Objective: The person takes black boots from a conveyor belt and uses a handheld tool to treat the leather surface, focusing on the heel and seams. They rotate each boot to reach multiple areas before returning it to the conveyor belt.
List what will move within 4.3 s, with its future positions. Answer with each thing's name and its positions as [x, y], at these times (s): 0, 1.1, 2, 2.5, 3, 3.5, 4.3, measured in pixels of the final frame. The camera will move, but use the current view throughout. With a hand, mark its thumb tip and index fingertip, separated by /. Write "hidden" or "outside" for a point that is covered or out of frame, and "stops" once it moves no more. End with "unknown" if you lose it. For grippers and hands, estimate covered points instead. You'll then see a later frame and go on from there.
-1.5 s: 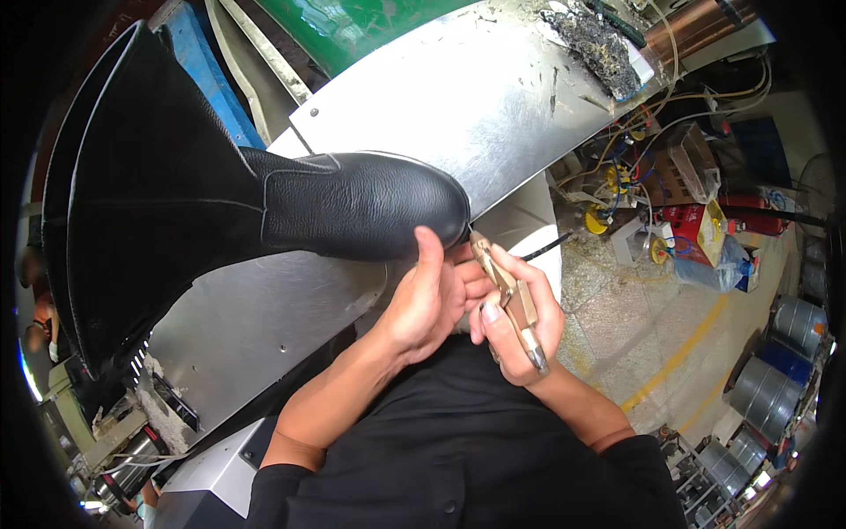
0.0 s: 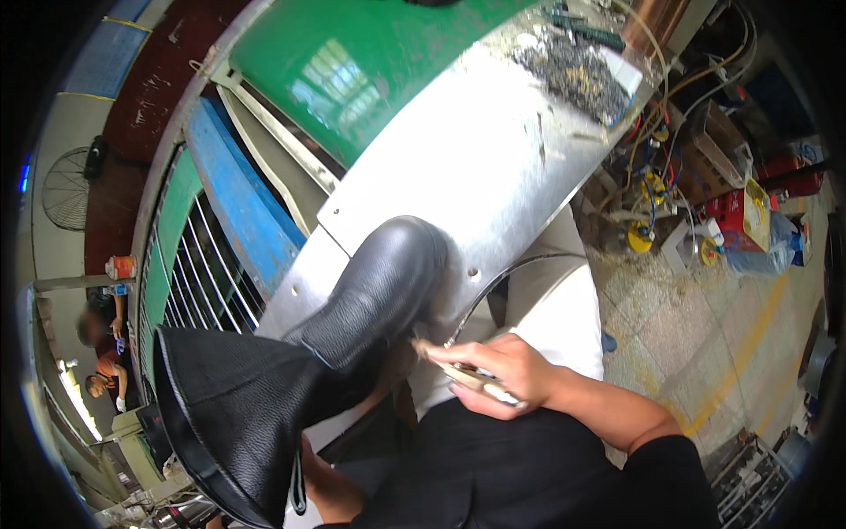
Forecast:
black leather boot: [304, 364] outside stops
brass spray gun with hose: [465, 373] [555, 128] [487, 91] [491, 77] [486, 82] [477, 87] [424, 88]
left hand: [268, 431]/[255, 407] [345, 164]/[341, 148] [347, 231]/[345, 223] [347, 231]/[345, 224] [345, 234]/[344, 229] [336, 237]/[335, 229] [311, 247]/[311, 243]
right hand: [462, 386]/[437, 351] [542, 130]/[540, 104] [474, 86]/[464, 57] [493, 75]/[469, 50] [490, 77]/[467, 51] [479, 86]/[456, 58] [442, 91]/[419, 64]

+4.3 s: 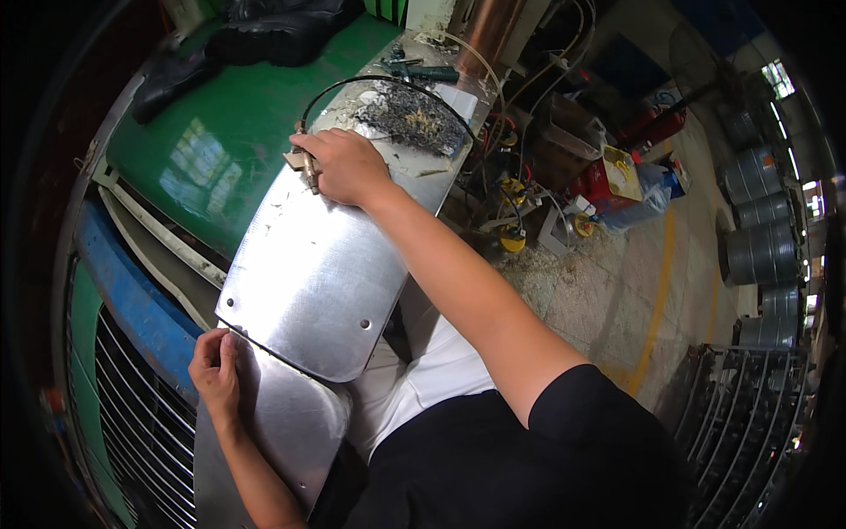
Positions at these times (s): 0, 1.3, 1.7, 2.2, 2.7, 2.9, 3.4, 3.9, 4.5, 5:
black leather boot: [141, 526] [141, 526] [141, 526] [141, 526] [141, 526] [141, 526] [141, 526] [141, 526] outside [143, 486]
brass spray gun with hose: [304, 164] [307, 163] [306, 163] [304, 163] [306, 162] [307, 163] [310, 158] [343, 150] [313, 166] [299, 167]

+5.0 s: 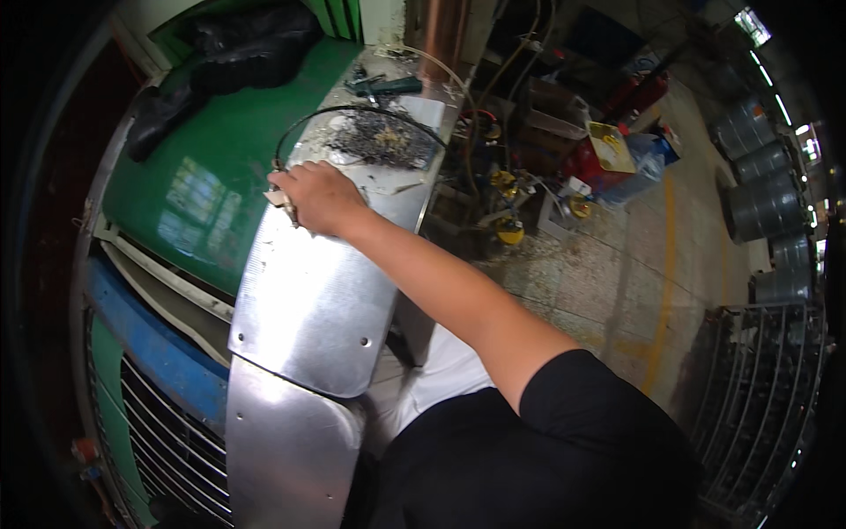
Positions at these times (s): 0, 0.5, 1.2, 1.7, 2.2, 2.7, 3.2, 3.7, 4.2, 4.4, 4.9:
black leather boot: [178, 516] [240, 417] [227, 417] [304, 456] [274, 432] [267, 387] hidden hidden hidden hidden outside
brass spray gun with hose: [282, 201] [287, 217] [324, 241] [321, 243] [325, 224] [325, 224] [325, 224] [325, 224] [325, 224] [325, 224] [311, 233]
left hand: [156, 515]/[153, 520] [159, 498]/[134, 479] [177, 350]/[170, 334] [120, 450]/[94, 408] [105, 411]/[83, 376] [189, 337]/[163, 340] [205, 333]/[178, 348] unknown
right hand: [296, 202]/[276, 181] [304, 218]/[279, 201] [330, 243]/[308, 225] [332, 242]/[309, 222] [357, 284]/[346, 240] [576, 222]/[582, 218] [583, 211]/[594, 216] [590, 208]/[598, 210] [514, 283]/[514, 276] [487, 286]/[483, 274] [324, 248]/[310, 198]

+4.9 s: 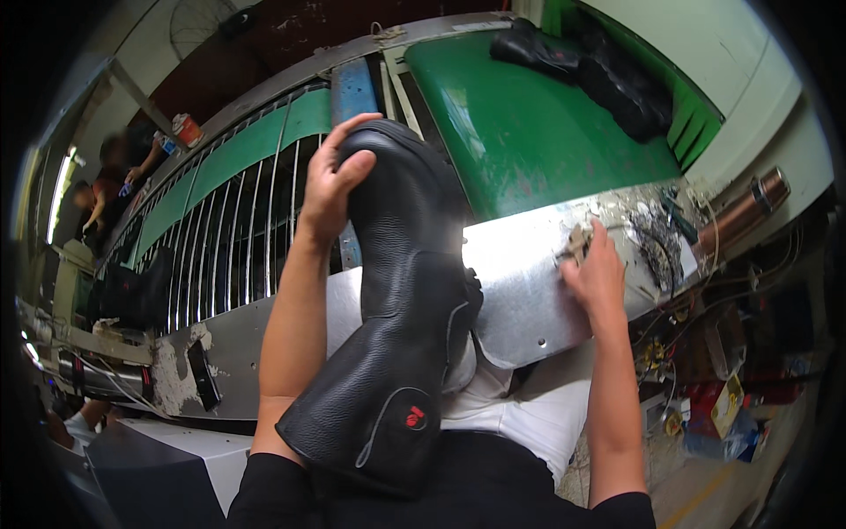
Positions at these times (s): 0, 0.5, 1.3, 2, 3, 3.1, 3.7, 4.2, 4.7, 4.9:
black leather boot: [397, 311] [416, 312] [380, 315] [295, 277] [359, 276] [360, 277] [360, 283] [371, 261] [349, 242] [325, 299]
brass spray gun with hose: [578, 246] [498, 231] [481, 331] [463, 326] [490, 373] [493, 377] [543, 402] [537, 396] [565, 336] [551, 295]
left hand: [371, 156]/[380, 120] [386, 159]/[391, 120] [351, 151]/[367, 128] [250, 318]/[270, 314] [395, 407]/[423, 405] [398, 406]/[427, 405] [457, 378]/[505, 401] [501, 333]/[542, 365] [308, 274]/[292, 244] [294, 339]/[258, 306]
right hand: [570, 263]/[594, 228] [491, 249]/[479, 186] [474, 345]/[478, 306] [446, 332]/[450, 301] [470, 383]/[468, 348] [473, 389]/[472, 354] [527, 420]/[525, 385] [521, 405]/[537, 374] [547, 341]/[547, 314] [532, 308]/[530, 287]

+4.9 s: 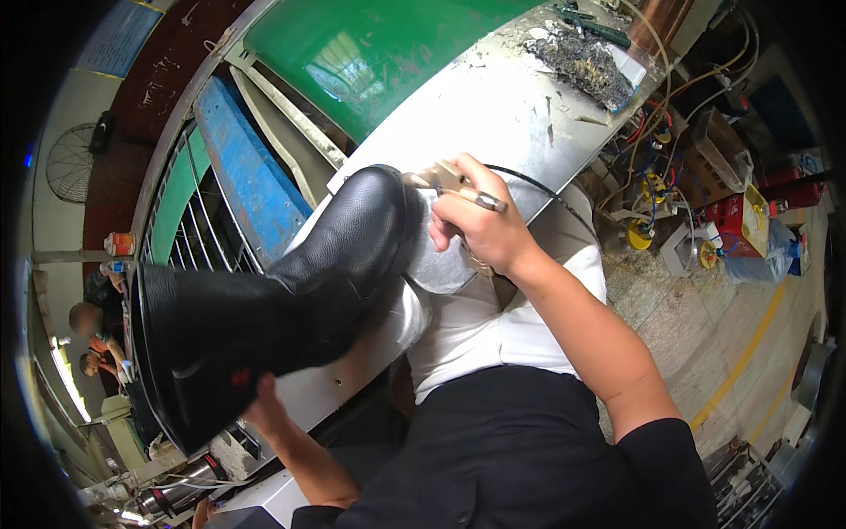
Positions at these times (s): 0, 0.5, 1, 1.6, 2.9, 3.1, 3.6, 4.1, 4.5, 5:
black leather boot: [284, 304] [292, 327] [273, 308] outside outside stops
black leather boot: [158, 393] [158, 393] [158, 393] [158, 393] [171, 375] [164, 366] [266, 274] [363, 259] [420, 300] [340, 307]
brass spray gun with hose: [449, 185] [445, 280] [545, 112] [550, 113] [580, 132] [573, 133] [566, 117] [547, 107] [549, 110] [622, 113]
left hand: [258, 363]/[219, 353] [272, 395]/[231, 387] [166, 344]/[167, 322] outside [160, 380]/[151, 393] [169, 368]/[170, 378] [112, 316]/[138, 321] [238, 85]/[267, 96] [286, 162]/[292, 153] [183, 281]/[132, 187]
right hand: [442, 210]/[432, 187] [438, 294]/[433, 248] [532, 123]/[528, 103] [533, 115]/[535, 96] [569, 106]/[566, 96] [571, 104]/[567, 80] [551, 104]/[551, 79] [531, 108]/[534, 87] [533, 110]/[535, 91] [604, 100]/[613, 88]

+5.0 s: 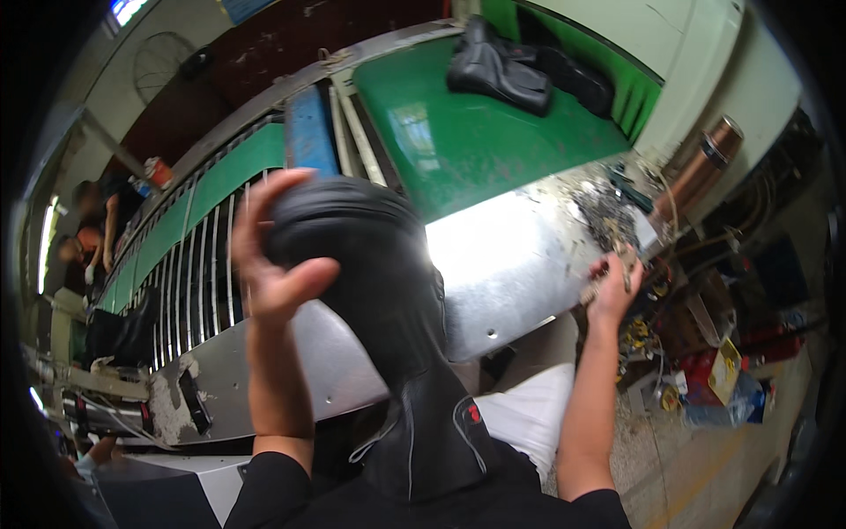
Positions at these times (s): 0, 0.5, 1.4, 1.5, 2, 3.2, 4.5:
black leather boot: [397, 337] [374, 303] [343, 307] [337, 314] [289, 297] [362, 273] [420, 271]
brass spray gun with hose: [621, 267] [457, 273] [442, 323] [451, 326] [420, 309] [500, 391] [541, 294]
left hand: [329, 268]/[288, 167] [328, 205]/[324, 142] [274, 182]/[294, 150] [259, 192]/[289, 170] [238, 318]/[253, 310] [407, 381]/[448, 386] [383, 319]/[351, 272]
right hand: [611, 254]/[622, 245] [440, 292]/[441, 238] [433, 333]/[431, 304] [441, 335]/[440, 311] [403, 310]/[407, 290] [488, 400]/[483, 374] [526, 289]/[529, 272]

